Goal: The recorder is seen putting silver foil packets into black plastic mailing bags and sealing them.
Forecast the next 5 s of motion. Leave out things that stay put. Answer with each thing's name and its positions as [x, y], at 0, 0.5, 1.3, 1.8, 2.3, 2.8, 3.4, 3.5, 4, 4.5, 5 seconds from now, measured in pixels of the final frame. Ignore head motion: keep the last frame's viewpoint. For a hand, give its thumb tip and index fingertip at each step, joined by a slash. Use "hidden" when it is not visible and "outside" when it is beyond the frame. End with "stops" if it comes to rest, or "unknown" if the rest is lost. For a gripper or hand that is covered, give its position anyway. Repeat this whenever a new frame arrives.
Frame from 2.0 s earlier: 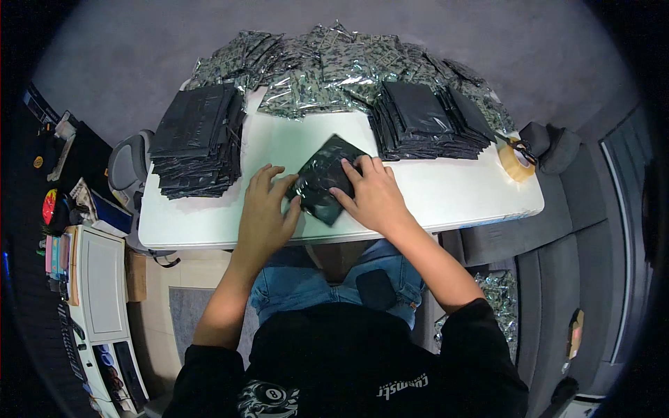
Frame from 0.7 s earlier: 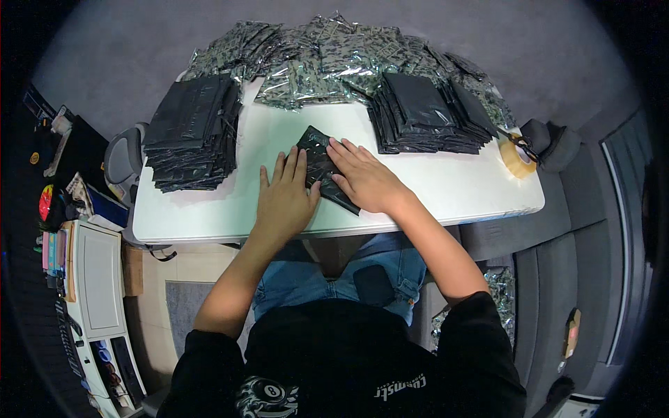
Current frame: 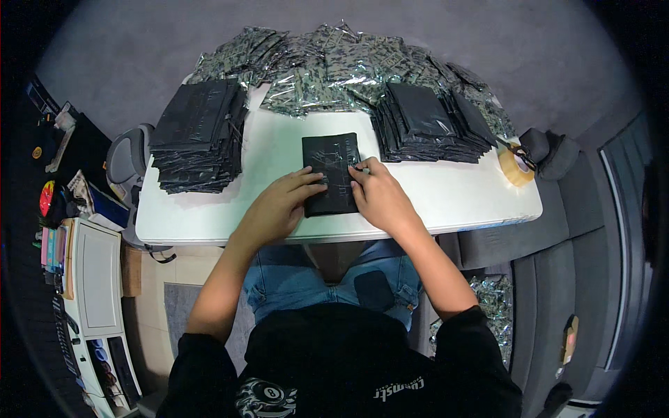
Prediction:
left hand: [299, 202]/[322, 188] [308, 221]/[315, 206] [304, 210]/[329, 182] [310, 209]/[326, 190] [310, 226]/[325, 165] [301, 209]/[324, 162] [297, 197]/[324, 171] [315, 174]/[337, 149] [340, 188]/[359, 166] [318, 206]/[336, 190] [326, 227]/[330, 190]
right hand: [356, 185]/[355, 170] [369, 209]/[366, 203] [370, 180]/[371, 182] [359, 210]/[356, 186] [355, 223]/[333, 160] [353, 226]/[331, 167] [364, 215]/[367, 211] [364, 216]/[367, 213] [363, 216]/[365, 212] [365, 208]/[366, 206] [363, 197]/[365, 196]

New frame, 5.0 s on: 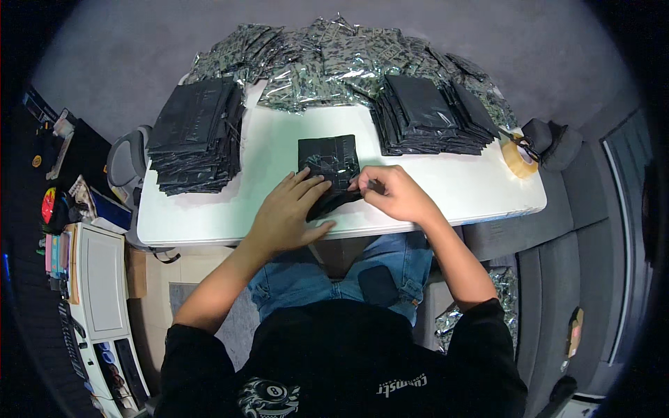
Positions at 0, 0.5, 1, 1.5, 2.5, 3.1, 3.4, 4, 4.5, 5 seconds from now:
black plastic mailing bag: [329, 173] [332, 172] [332, 171] [329, 168] [334, 163] [342, 174] [340, 175] [350, 177] [337, 173] [337, 178]
left hand: [329, 224]/[332, 186] [303, 208]/[314, 193] [306, 210]/[310, 200] [303, 189]/[298, 188] [310, 175]/[315, 150] [321, 194]/[330, 165] [334, 195]/[334, 156] [345, 175]/[344, 168] [503, 219]/[498, 211] [507, 233]/[505, 230]
right hand: [366, 192]/[367, 191] [364, 212]/[366, 200] [358, 205]/[364, 201] [352, 181]/[364, 188] [357, 180]/[365, 182] [347, 194]/[348, 161] [348, 198]/[349, 163] [365, 202]/[360, 172] [343, 201]/[341, 170] [343, 201]/[339, 171]

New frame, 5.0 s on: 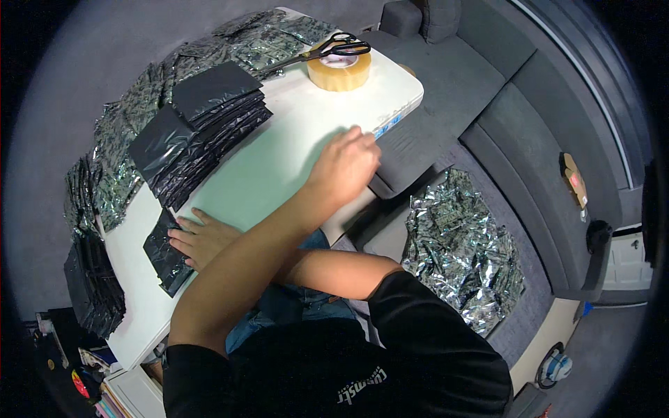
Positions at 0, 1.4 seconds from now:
left hand: [374, 167]/[367, 166] [158, 268]/[162, 261]

